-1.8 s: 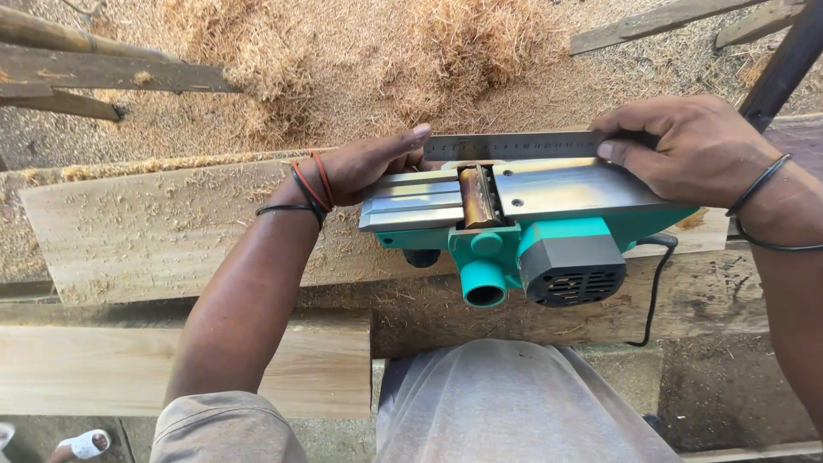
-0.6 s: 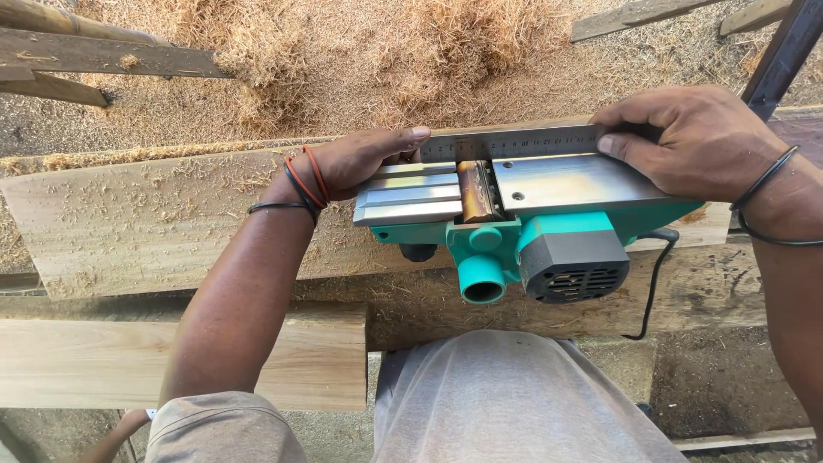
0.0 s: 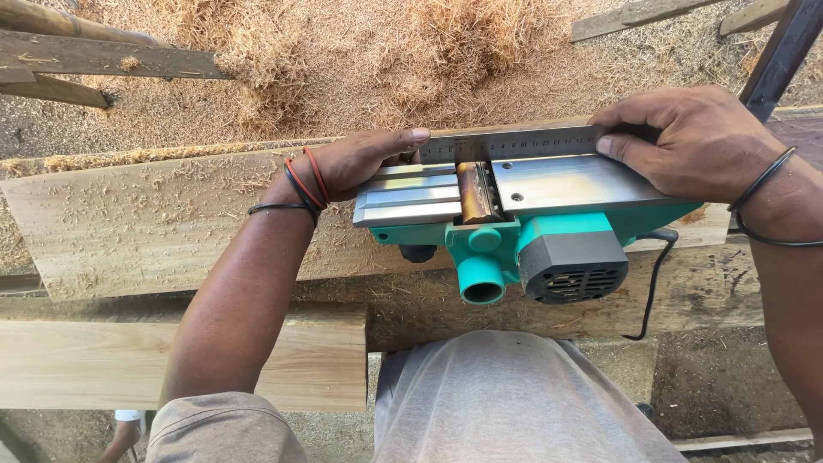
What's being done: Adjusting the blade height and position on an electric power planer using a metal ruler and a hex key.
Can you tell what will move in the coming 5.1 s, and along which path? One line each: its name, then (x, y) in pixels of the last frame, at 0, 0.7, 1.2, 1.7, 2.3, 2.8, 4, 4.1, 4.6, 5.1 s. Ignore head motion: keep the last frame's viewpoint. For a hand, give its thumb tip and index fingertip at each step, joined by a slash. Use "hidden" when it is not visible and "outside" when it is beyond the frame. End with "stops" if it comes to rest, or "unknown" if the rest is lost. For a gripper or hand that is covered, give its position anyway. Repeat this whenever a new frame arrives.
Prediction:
metal try square ruler: (543, 141) (544, 141) (544, 141) (544, 141) (545, 141) (546, 139) (543, 169) stops
left hand: (423, 131)/(419, 177) (423, 132)/(425, 173) (425, 136)/(425, 177) (425, 137)/(425, 175) (426, 140)/(425, 173) (423, 131)/(417, 173) (414, 168)/(411, 172) stops
right hand: (604, 147)/(598, 125) (604, 148)/(599, 127) (605, 148)/(600, 126) (605, 147)/(599, 124) (604, 148)/(600, 124) (604, 145)/(601, 122) (615, 174)/(610, 147) stops

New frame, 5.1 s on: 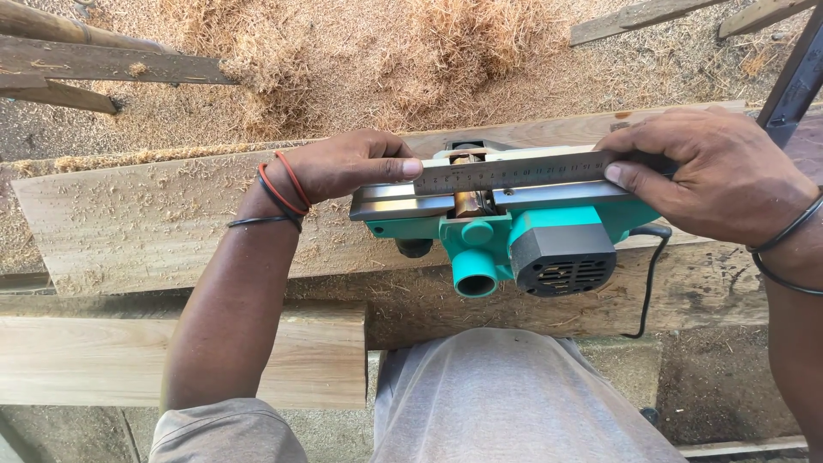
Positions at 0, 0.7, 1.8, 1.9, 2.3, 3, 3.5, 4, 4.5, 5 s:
left hand: (417, 170)/(412, 174) (420, 195)/(408, 136) (433, 230)/(444, 157) (432, 231)/(445, 157) (432, 231)/(448, 158) (431, 232)/(447, 161) (430, 232)/(448, 160) (437, 232)/(447, 159) stops

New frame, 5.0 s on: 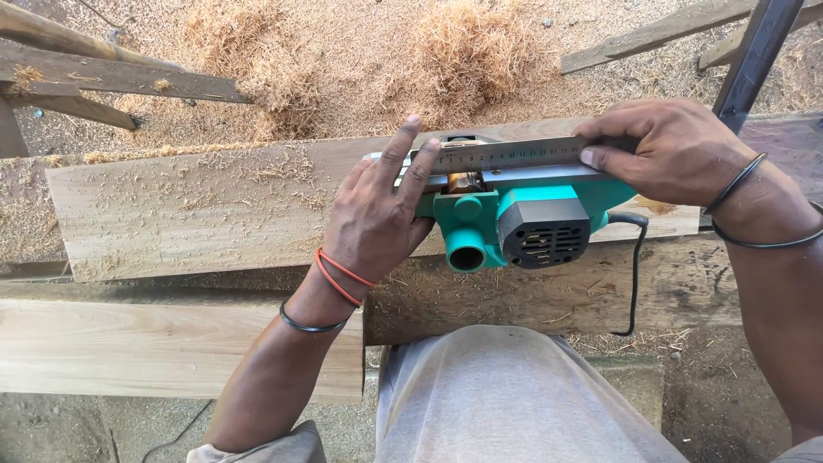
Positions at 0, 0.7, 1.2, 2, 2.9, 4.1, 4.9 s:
teal electric power planer: (504, 198) (505, 199) (501, 192) (503, 176) (520, 181) (512, 194) (511, 196)
metal try square ruler: (527, 154) (531, 158) (532, 168) (570, 153) (598, 142) (536, 141) (535, 141)
left hand: (430, 219)/(435, 139) (433, 217)/(436, 138) (425, 220)/(427, 136) (437, 218)/(433, 144) (463, 230)/(468, 173) (440, 222)/(431, 109) (439, 221)/(431, 109)
right hand: (587, 158)/(581, 137) (588, 164)/(581, 139) (585, 169)/(587, 148) (627, 153)/(624, 138) (656, 153)/(655, 140) (589, 139)/(587, 122) (590, 137)/(587, 125)

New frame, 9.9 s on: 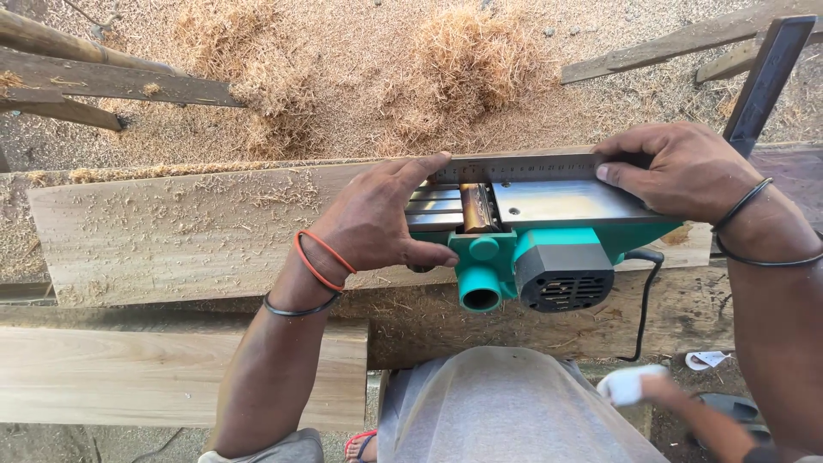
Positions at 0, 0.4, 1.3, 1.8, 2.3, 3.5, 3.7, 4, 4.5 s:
metal try square ruler: (547, 167) (547, 166) (548, 168) (547, 167) (557, 186) (554, 193) stops
left hand: (452, 264)/(444, 154) (452, 265)/(444, 153) (452, 272)/(441, 155) (452, 270)/(442, 152) (450, 267)/(442, 161) (447, 261)/(438, 173) stops
right hand: (603, 174)/(602, 157) (602, 173)/(602, 158) (603, 175)/(604, 155) (603, 173)/(602, 154) (619, 196)/(618, 169) (615, 202)/(615, 177) stops

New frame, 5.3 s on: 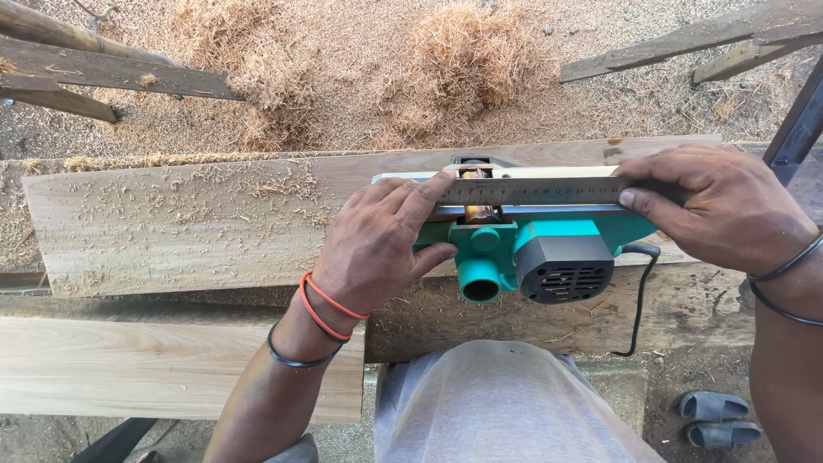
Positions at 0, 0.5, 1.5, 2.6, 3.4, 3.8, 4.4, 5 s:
teal electric power planer: (522, 228) (522, 228) (521, 227) (521, 228) (522, 226) (534, 231) (549, 226) (553, 227)
metal try square ruler: (562, 190) (562, 190) (561, 189) (561, 189) (564, 183) (780, 119) (707, 211) (707, 211)
left hand: (454, 256)/(449, 166) (454, 257)/(449, 167) (454, 255)/(447, 168) (455, 254)/(448, 166) (456, 257)/(446, 158) (441, 268)/(425, 158) (470, 265)/(507, 178) (470, 256)/(512, 191)
right hand: (625, 199)/(625, 176) (624, 199)/(624, 175) (624, 198)/(624, 175) (624, 197)/(625, 174) (629, 194)/(628, 173) (764, 176)/(767, 167) (722, 235)/(723, 240) (692, 196)/(682, 167)

